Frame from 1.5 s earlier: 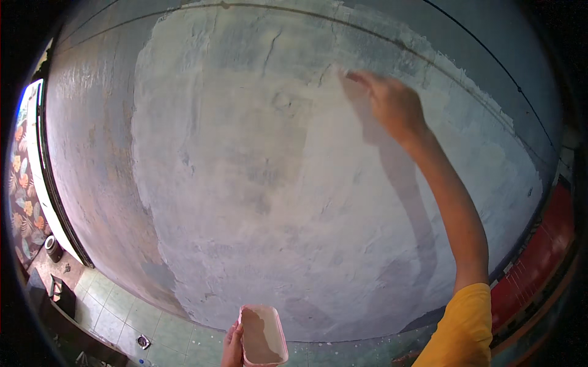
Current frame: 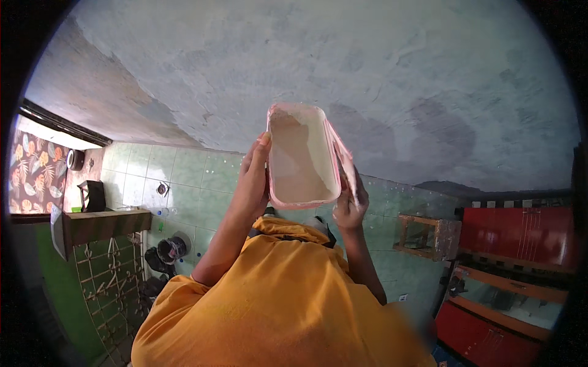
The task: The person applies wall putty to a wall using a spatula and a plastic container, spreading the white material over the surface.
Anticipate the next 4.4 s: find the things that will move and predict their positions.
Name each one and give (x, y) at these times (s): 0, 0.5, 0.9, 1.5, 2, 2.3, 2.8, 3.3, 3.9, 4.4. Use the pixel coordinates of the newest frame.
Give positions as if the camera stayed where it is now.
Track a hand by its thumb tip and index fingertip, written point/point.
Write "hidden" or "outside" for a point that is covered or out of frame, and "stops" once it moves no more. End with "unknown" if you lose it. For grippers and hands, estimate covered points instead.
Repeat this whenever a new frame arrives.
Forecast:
pink plastic putty container: (301, 156) (372, 172) (385, 178) (374, 176) (353, 182) (344, 176) (340, 157) (328, 147) (327, 163) (326, 170)
red putty spatula: (342, 158) (406, 157) (440, 158) (399, 194) (375, 218) (411, 173) hidden hidden hidden hidden
left hand: (263, 136)/(277, 132) (342, 156)/(342, 143) (386, 151)/(358, 130) (398, 149)/(373, 140) (363, 155)/(350, 158) (331, 150)/(330, 147) (310, 138)/(319, 131) (294, 130)/(304, 123) (300, 143)/(311, 135) (294, 150)/(306, 142)
right hand: (342, 182)/(342, 156) (375, 173)/(374, 159) (451, 152)/(451, 144) (402, 183)/(396, 175) (381, 202)/(370, 200) (424, 166)/(413, 156) unknown

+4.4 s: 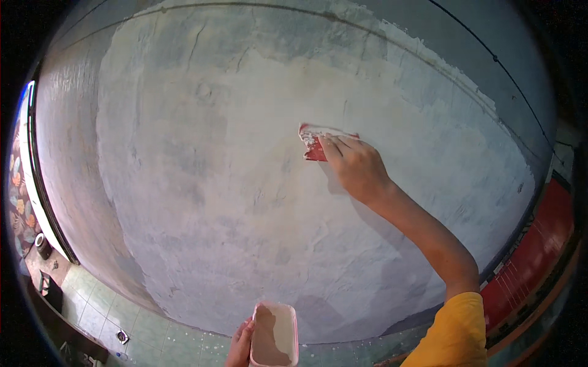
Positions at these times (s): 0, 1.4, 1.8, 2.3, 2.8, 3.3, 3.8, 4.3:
red putty spatula: (322, 142) (411, 44) (358, 110) (381, 113) (369, 84) (402, 65) (386, 40) (378, 32)
right hand: (332, 148)/(325, 133) (414, 53)/(406, 37) (377, 117)/(363, 108) (392, 120)/(379, 100) (392, 95)/(379, 82) (418, 76)/(410, 64) (399, 45)/(393, 36) (385, 39)/(381, 32)

